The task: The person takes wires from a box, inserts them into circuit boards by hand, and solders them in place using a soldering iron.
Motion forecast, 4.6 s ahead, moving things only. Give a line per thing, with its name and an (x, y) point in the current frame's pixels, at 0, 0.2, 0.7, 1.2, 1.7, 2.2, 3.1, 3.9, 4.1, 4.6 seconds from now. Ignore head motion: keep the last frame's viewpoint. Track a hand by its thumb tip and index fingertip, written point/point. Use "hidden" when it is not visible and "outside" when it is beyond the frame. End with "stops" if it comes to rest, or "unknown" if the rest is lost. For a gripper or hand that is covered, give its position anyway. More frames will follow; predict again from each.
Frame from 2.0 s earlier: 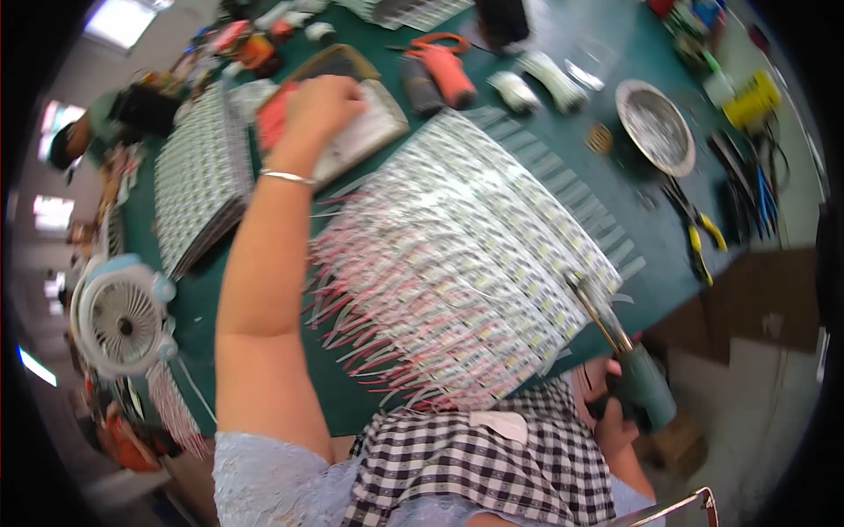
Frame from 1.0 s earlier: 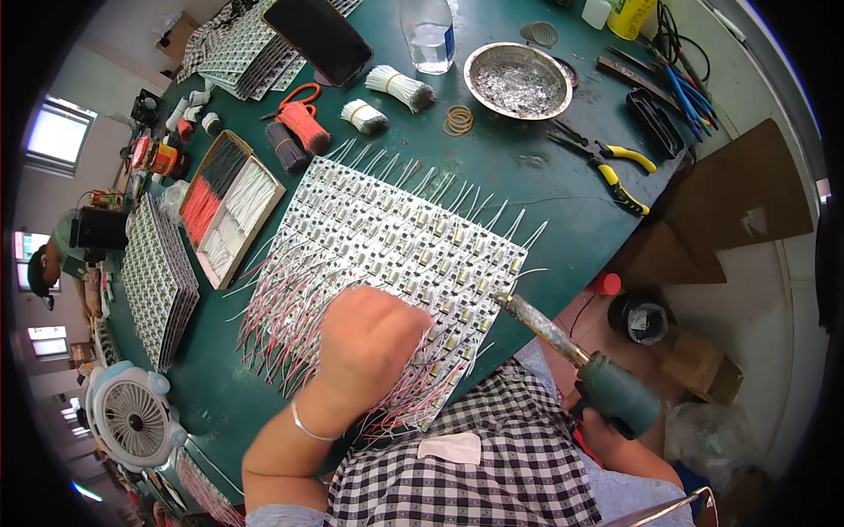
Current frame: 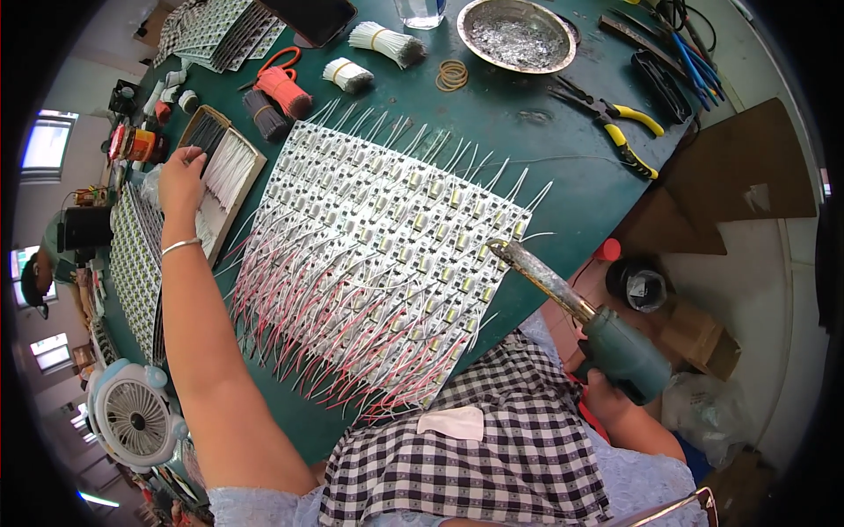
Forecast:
green soldering gun: (605, 331) (606, 331) (596, 331) (601, 365) (581, 359) (605, 333) (612, 319) (599, 338) (602, 347) (581, 359)
short white wire: hidden hidden (183, 145) (448, 345) (431, 360) (329, 268) (224, 152) (213, 160) (264, 203) (451, 336)
left hand: (199, 153)/(196, 154) (202, 154)/(198, 157) (182, 144)/(180, 145) (437, 337)/(449, 324) (426, 349)/(433, 343) (294, 270)/(294, 258) (233, 155)/(227, 151) (220, 160)/(214, 159) (359, 276)/(369, 262) (435, 333)/(447, 316)
right hand: (585, 368)/(579, 327) (587, 370)/(578, 326) (583, 367)/(576, 337) (578, 394)/(577, 378) (566, 388)/(561, 371) (576, 368)/(572, 348) (592, 359)/(587, 329) (579, 373)/(574, 342) (577, 378)/(575, 366) (565, 386)/(562, 368)

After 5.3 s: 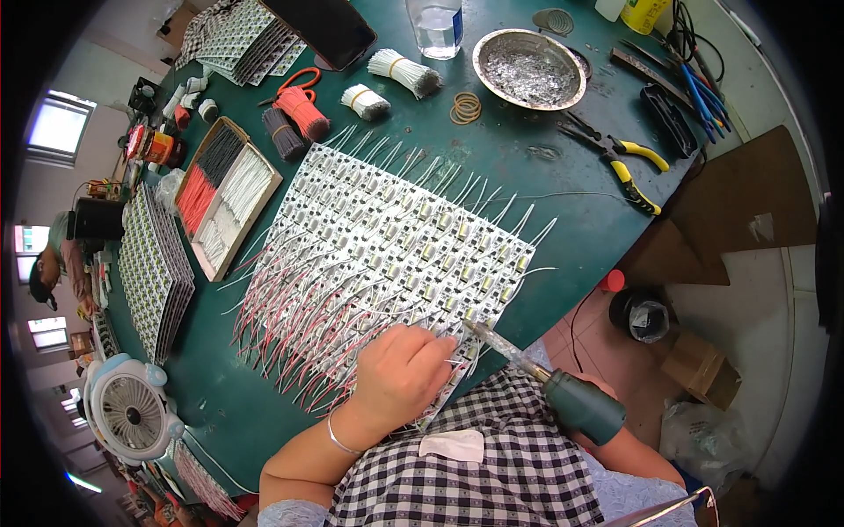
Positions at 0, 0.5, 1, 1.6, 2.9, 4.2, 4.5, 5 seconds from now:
green soldering gun: (564, 390) (591, 387) (588, 398) (580, 397) (578, 395) (586, 392) (585, 392) (610, 369)
short white wire: (455, 361) (459, 357) (481, 350) (486, 347) stops
left hand: (439, 356)/(449, 346) (439, 359)/(449, 341) (460, 356)/(471, 349) (467, 356)/(477, 351) (469, 357)/(478, 350) (471, 359)/(480, 344) (469, 358)/(479, 346) (459, 363)/(468, 344)
right hand: (548, 410)/(547, 391) (565, 414)/(569, 384) (567, 421)/(566, 404) (565, 422)/(571, 393) (561, 414)/(562, 396) (563, 413)/(570, 385) (561, 412)/(570, 382) (583, 401)/(575, 372)

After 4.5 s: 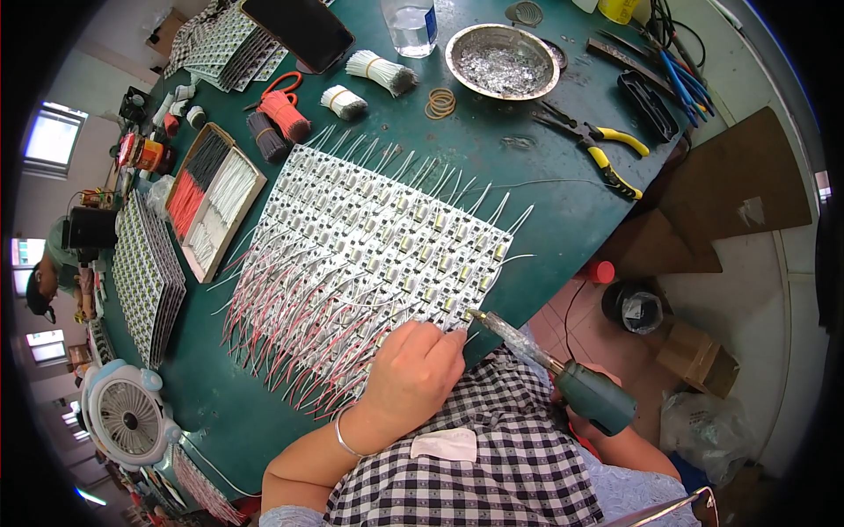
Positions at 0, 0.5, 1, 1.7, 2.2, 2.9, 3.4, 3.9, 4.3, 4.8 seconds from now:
green soldering gun: (575, 382) (598, 356) (591, 270) (570, 247) (567, 252) (583, 287) (403, 326) (519, 180) (417, 127) (373, 221)
bunch of red wires: hidden hidden hidden (204, 187) (197, 183) (185, 299) (375, 395) (236, 267) (265, 221) (278, 227)
left hand: (452, 350)/(461, 337) (442, 355)/(450, 335) (249, 281)/(247, 274) (203, 189)/(197, 188) (195, 186)/(193, 186) (176, 297)/(183, 287) (363, 416)/(378, 398) (230, 279)/(233, 267) (256, 230)/(256, 222) (269, 241)/(275, 232)
right hand: (552, 403)/(558, 373) (572, 390)/(562, 361) (573, 337)/(563, 282) (556, 315)/(552, 268) (555, 318)/(553, 272) (566, 354)/(562, 297) (405, 387)/(405, 338) (520, 265)/(512, 218) (426, 177)/(435, 158) (397, 275)/(380, 243)

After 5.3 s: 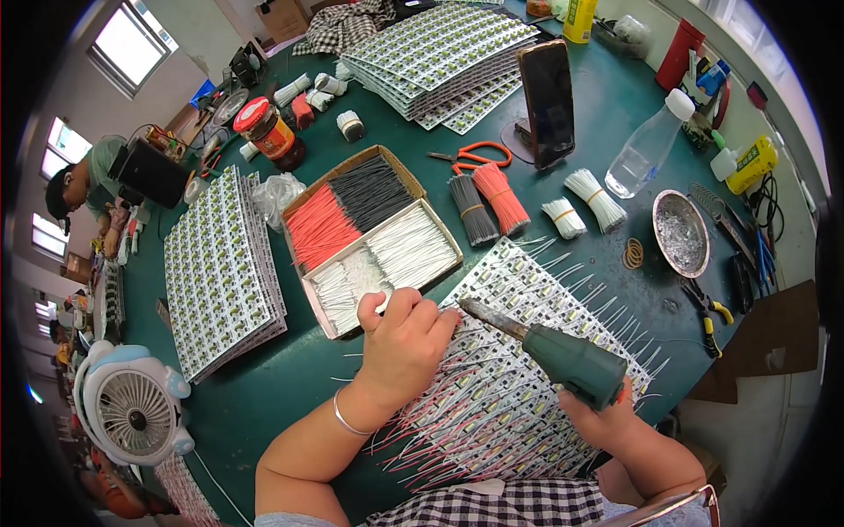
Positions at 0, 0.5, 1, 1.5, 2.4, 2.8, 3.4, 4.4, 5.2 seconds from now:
green soldering gun: (546, 345) (540, 342) (584, 331) (594, 347) (553, 359) (580, 359) (592, 366) (562, 375) (601, 384)
bunch of red wires: (454, 314) (454, 314) (453, 313) (466, 325) (464, 328) (465, 327) (483, 357) (479, 350) (501, 372)
left hand: (445, 323)/(450, 320) (444, 324)/(451, 321) (450, 322)/(445, 324) (444, 339)/(454, 321) (458, 341)/(464, 330) (458, 339)/(463, 331) (458, 364)/(480, 350) (466, 357)/(476, 339) (481, 380)/(496, 362)
right hand: (557, 398)/(554, 377) (552, 397)/(550, 369) (585, 391)/(582, 363) (596, 402)/(594, 371) (561, 415)/(561, 387) (570, 420)/(573, 393) (589, 421)/(594, 401) (570, 427)/(573, 396) (594, 438)/(599, 415)

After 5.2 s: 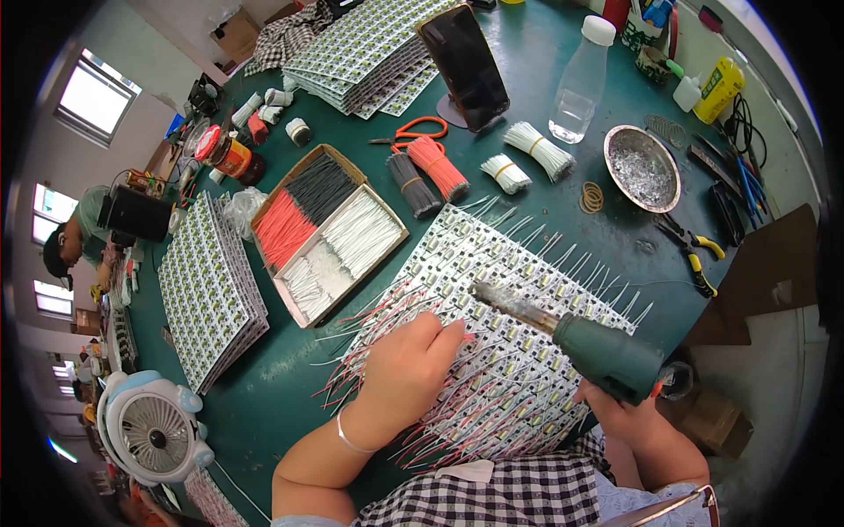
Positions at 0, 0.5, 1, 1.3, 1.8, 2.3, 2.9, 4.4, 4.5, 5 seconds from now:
green soldering gun: (578, 339) (549, 344) (555, 347) (584, 342) (576, 359) (563, 359) (606, 347) (587, 367) (582, 371) (608, 373)
bunch of red wires: (466, 337) (460, 332) (461, 331) (460, 329) (476, 348) (475, 342) (477, 338) (497, 356) stops
left hand: (446, 348)/(457, 328) (449, 337)/(454, 322) (447, 336)/(454, 319) (444, 335)/(451, 321) (453, 351)/(468, 336) (461, 347)/(469, 333) (460, 341)/(466, 332) (478, 361)/(484, 344) (479, 361)/(484, 344) (470, 363)/(483, 344)
right hand: (579, 397)/(581, 372) (562, 398)/(559, 368) (563, 400)/(560, 374) (582, 400)/(586, 374) (579, 413)/(583, 385) (572, 411)/(572, 382) (601, 401)/(604, 371) (595, 412)/(590, 391) (594, 411)/(587, 393) (604, 414)/(595, 395)

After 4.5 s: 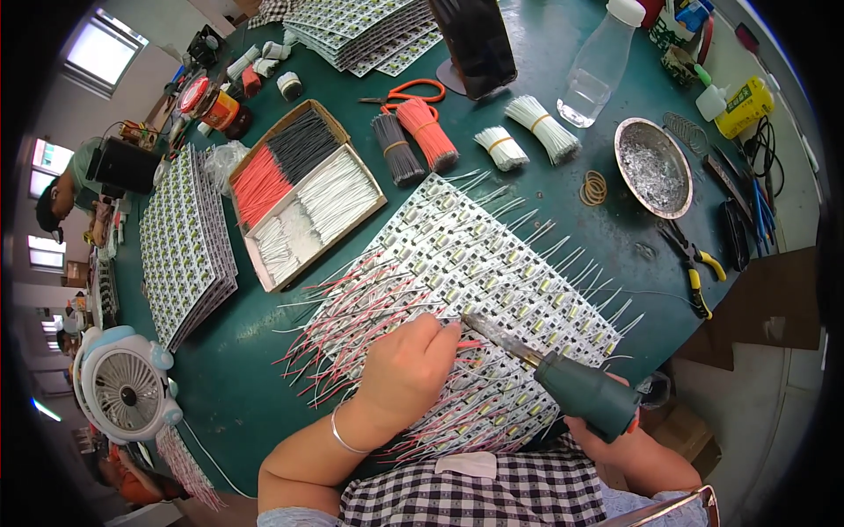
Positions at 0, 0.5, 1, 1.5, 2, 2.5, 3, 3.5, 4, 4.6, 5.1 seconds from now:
green soldering gun: (558, 374) (585, 381) (595, 392) (610, 387) (584, 392) (575, 392) (607, 403) (587, 407) (578, 408) (617, 414) (600, 425)
bunch of red wires: (467, 345) (464, 344) (446, 393) (473, 361) (476, 358) (478, 358) (475, 358) (489, 377) (491, 377) (486, 362) (496, 371)
left hand: (447, 348)/(454, 331) (437, 348)/(453, 331) (424, 377)/(438, 362) (454, 363)/(465, 344) (458, 354)/(469, 343) (463, 354)/(469, 345) (462, 355)/(467, 347) (472, 370)/(482, 355) (474, 369)/(484, 357) (470, 366)/(483, 356) (471, 373)/(489, 366)
right hand: (564, 418)/(560, 399) (574, 424)/(568, 403) (582, 429)/(577, 413) (592, 422)/(590, 399) (575, 433)/(574, 412) (569, 438)/(571, 410) (591, 433)/(585, 425) (578, 444)/(573, 423) (570, 446)/(568, 424) (600, 450)/(590, 410) (582, 452)/(579, 437)

